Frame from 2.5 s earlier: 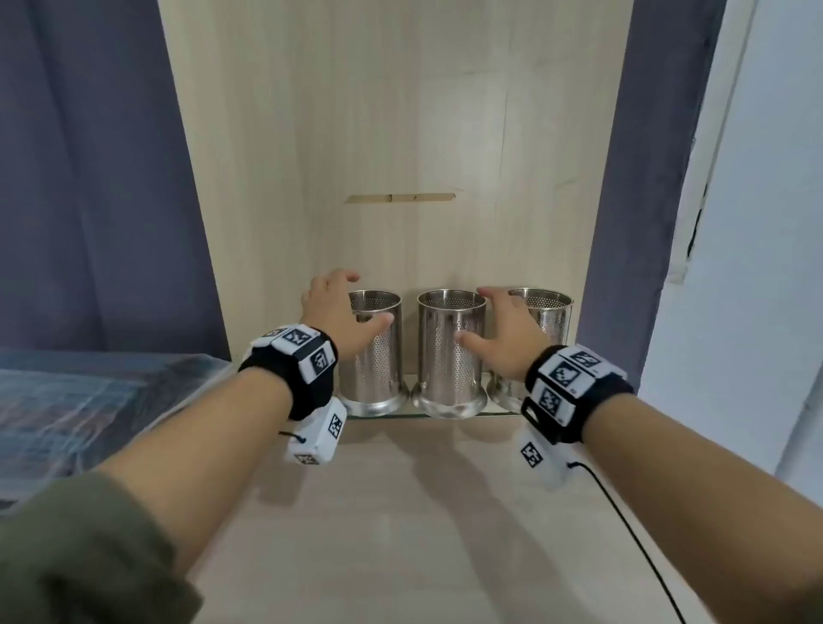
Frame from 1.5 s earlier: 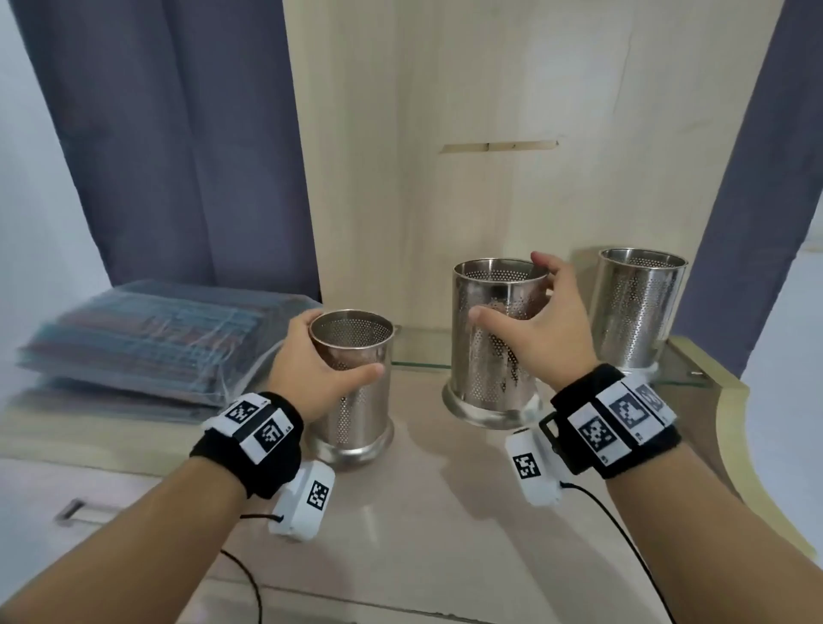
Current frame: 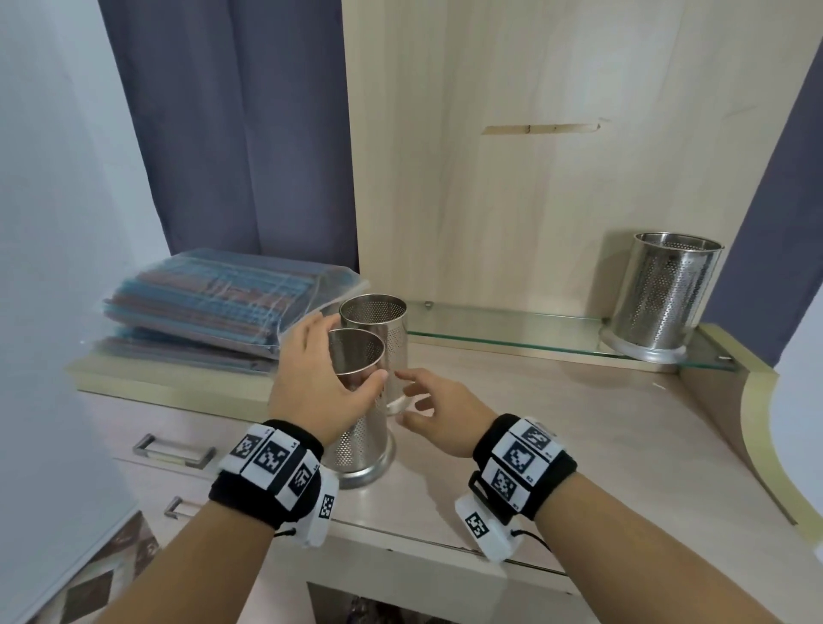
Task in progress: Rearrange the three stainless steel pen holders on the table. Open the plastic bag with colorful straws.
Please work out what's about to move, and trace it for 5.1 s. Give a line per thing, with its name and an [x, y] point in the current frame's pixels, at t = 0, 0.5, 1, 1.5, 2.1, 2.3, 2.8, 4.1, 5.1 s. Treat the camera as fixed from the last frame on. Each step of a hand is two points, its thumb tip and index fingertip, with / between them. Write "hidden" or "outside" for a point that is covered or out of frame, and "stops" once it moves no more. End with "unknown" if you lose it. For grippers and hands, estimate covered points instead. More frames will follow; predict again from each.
perforated steel pen holder: [356, 409] [358, 404] [358, 404] [359, 405] [353, 413] [353, 413] [347, 413] [375, 392] [375, 392]
perforated steel pen holder: [661, 296] [654, 285] [665, 291] [662, 394] [672, 390] stops
plastic bag of colorful straws: [231, 299] [231, 299] [231, 299] [231, 299] [231, 299] [231, 299] [229, 292] [500, 99] [571, 394]
left hand: [382, 371]/[337, 316] [389, 366]/[315, 325] [385, 367]/[311, 326] [386, 368]/[311, 326] [366, 347]/[307, 311] [289, 312]/[280, 287] [308, 340]/[292, 282] [558, 11]/outside [574, 279]/[629, 304]
right hand: [395, 414]/[394, 366] [615, 279]/[687, 234] [639, 275]/[708, 252] [637, 375]/[718, 334] [450, 400]/[456, 354] [350, 401]/[387, 321] [314, 389]/[367, 325] [501, 168]/[546, 113] [620, 334]/[590, 300]

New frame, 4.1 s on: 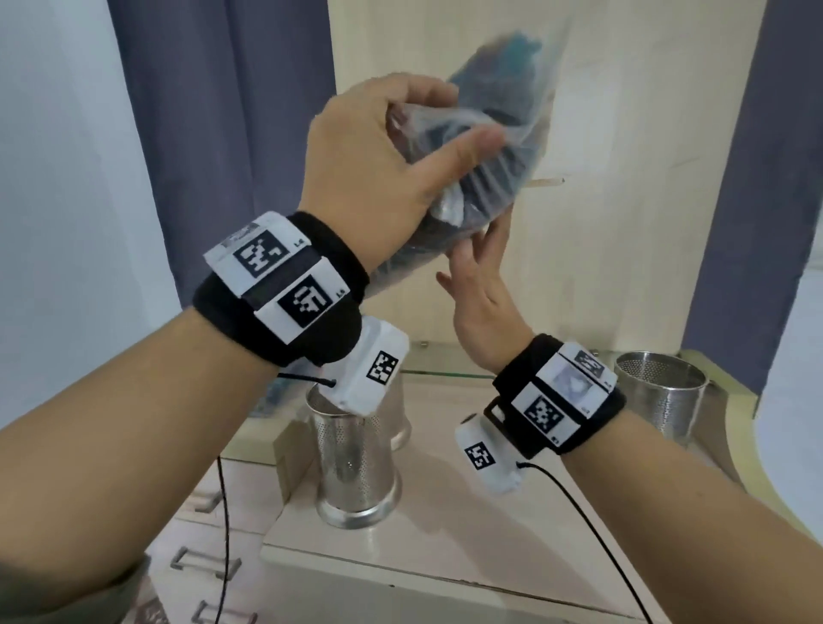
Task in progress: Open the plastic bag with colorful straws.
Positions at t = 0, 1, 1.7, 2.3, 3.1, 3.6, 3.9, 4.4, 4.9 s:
perforated steel pen holder: [660, 399] [660, 399] [669, 435] [737, 446] stops
plastic bag of colorful straws: [463, 174] [559, 421] [560, 423] [558, 425] [559, 428] [567, 431] [565, 429] [555, 426] [551, 428]
left hand: [487, 125]/[446, 103] [538, 315]/[592, 334] [590, 373]/[540, 317] [541, 321]/[548, 321] [567, 297]/[559, 326] [568, 312]/[578, 327] [578, 330]/[582, 326] [546, 306]/[552, 322] [542, 302]/[533, 289]
right hand: [459, 232]/[501, 183] [589, 362]/[564, 333] [633, 413]/[684, 365] [561, 311]/[570, 328] [578, 297]/[571, 322] [593, 304]/[589, 331] [577, 307]/[581, 328] [562, 310]/[569, 322] [557, 296]/[561, 320]

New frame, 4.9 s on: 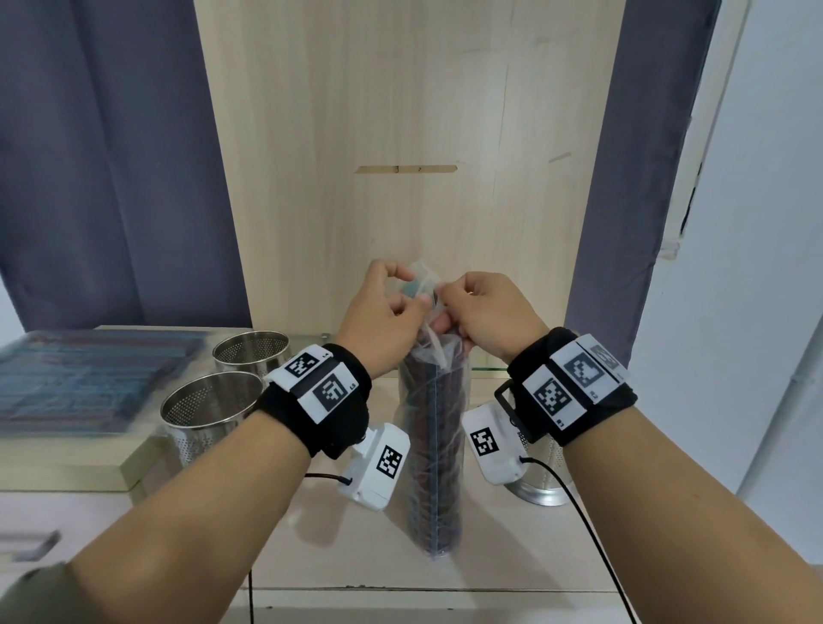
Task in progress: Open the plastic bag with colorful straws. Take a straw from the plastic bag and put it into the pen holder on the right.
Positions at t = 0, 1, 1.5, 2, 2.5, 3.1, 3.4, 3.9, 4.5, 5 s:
plastic bag of colorful straws: [435, 419] [435, 419] [435, 421] [438, 423] [440, 425] [433, 436] [432, 439] [431, 443] [424, 438] [424, 413]
left hand: [424, 291]/[414, 278] [398, 289]/[374, 259] [414, 332]/[414, 328] [412, 337]/[399, 348] [409, 374]/[386, 303] [433, 425]/[436, 328] [444, 429]/[424, 320] [438, 433]/[433, 343] [430, 445]/[392, 332] [437, 435]/[397, 335]
right hand: [438, 285]/[441, 309] [477, 294]/[473, 271] [477, 337]/[486, 330] [478, 344]/[494, 352] [466, 382]/[490, 298] [455, 426]/[436, 337] [455, 429]/[426, 335] [448, 429]/[419, 355] [441, 427]/[460, 332] [438, 415]/[453, 329]

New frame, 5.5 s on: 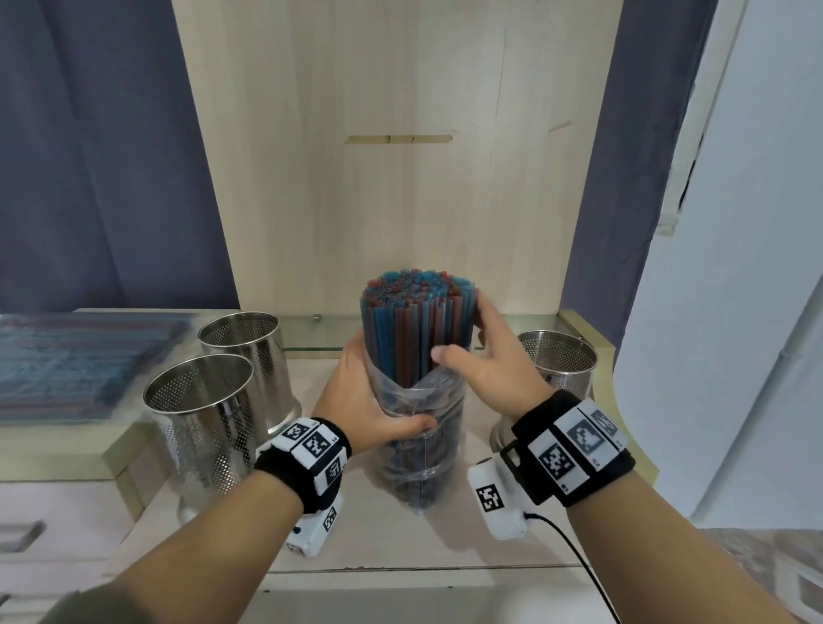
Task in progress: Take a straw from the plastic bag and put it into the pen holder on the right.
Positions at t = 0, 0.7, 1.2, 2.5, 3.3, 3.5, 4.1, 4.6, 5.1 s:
bunch of red and blue straws: hidden [446, 322] [444, 317] [478, 265] [467, 257] [464, 244] [581, 159] [564, 285] [552, 330]
left hand: [436, 421]/[387, 327] [431, 411]/[370, 331] [429, 405]/[368, 327] [428, 409]/[373, 329] stops
right hand: [433, 348]/[443, 295] [430, 338]/[444, 325] [431, 308]/[437, 297] [492, 193]/[492, 198] [456, 187]/[464, 191] [456, 175]/[465, 179] [619, 71]/[622, 75] [548, 228]/[555, 225] [516, 306]/[552, 285]

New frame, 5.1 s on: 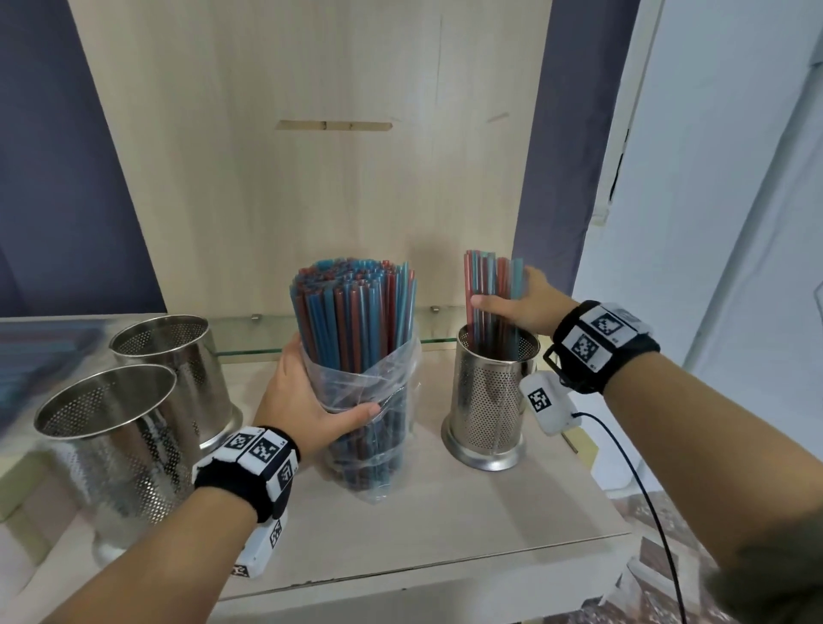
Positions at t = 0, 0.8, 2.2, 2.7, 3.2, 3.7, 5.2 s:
perforated steel pen holder: [490, 399] [490, 399] [490, 399] [490, 399] [490, 399] [490, 399] [473, 390]
bunch of red and blue straws: [494, 322] [462, 300] [462, 300] [462, 300] [462, 300] hidden hidden
bunch of red and blue straws: hidden hidden [401, 308] [525, 165] [502, 301] [504, 314] hidden
left hand: [378, 409]/[317, 331] [376, 407]/[318, 329] [375, 407]/[314, 332] [376, 409]/[316, 331] [376, 411]/[321, 332] [377, 412]/[319, 330] [345, 306]/[298, 308]
right hand: [461, 298]/[496, 276] [355, 324]/[418, 270] [391, 269]/[388, 286] [549, 71]/[554, 82] [480, 247]/[481, 268] [492, 250]/[550, 195] [450, 364]/[503, 313]

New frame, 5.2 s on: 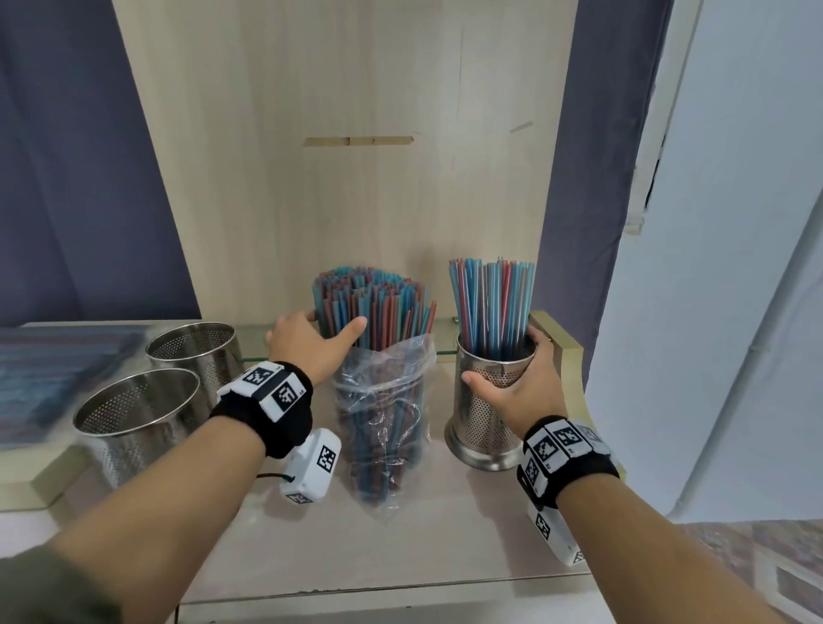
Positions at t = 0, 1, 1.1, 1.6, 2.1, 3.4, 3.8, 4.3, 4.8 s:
perforated steel pen holder: [490, 404] [496, 402] [495, 401] [495, 400] [496, 398] [507, 400] [504, 402] [497, 402] [497, 401]
bunch of red and blue straws: hidden [331, 303] [329, 296] [312, 257] [267, 107] [496, 300] hidden hidden hidden
left hand: [361, 316]/[318, 317] [351, 306]/[339, 325] [348, 292]/[340, 314] [328, 217]/[325, 237] [226, 20]/[237, 49] [521, 282]/[463, 220] [360, 201]/[331, 203] [373, 306]/[331, 322] [366, 319]/[344, 338]

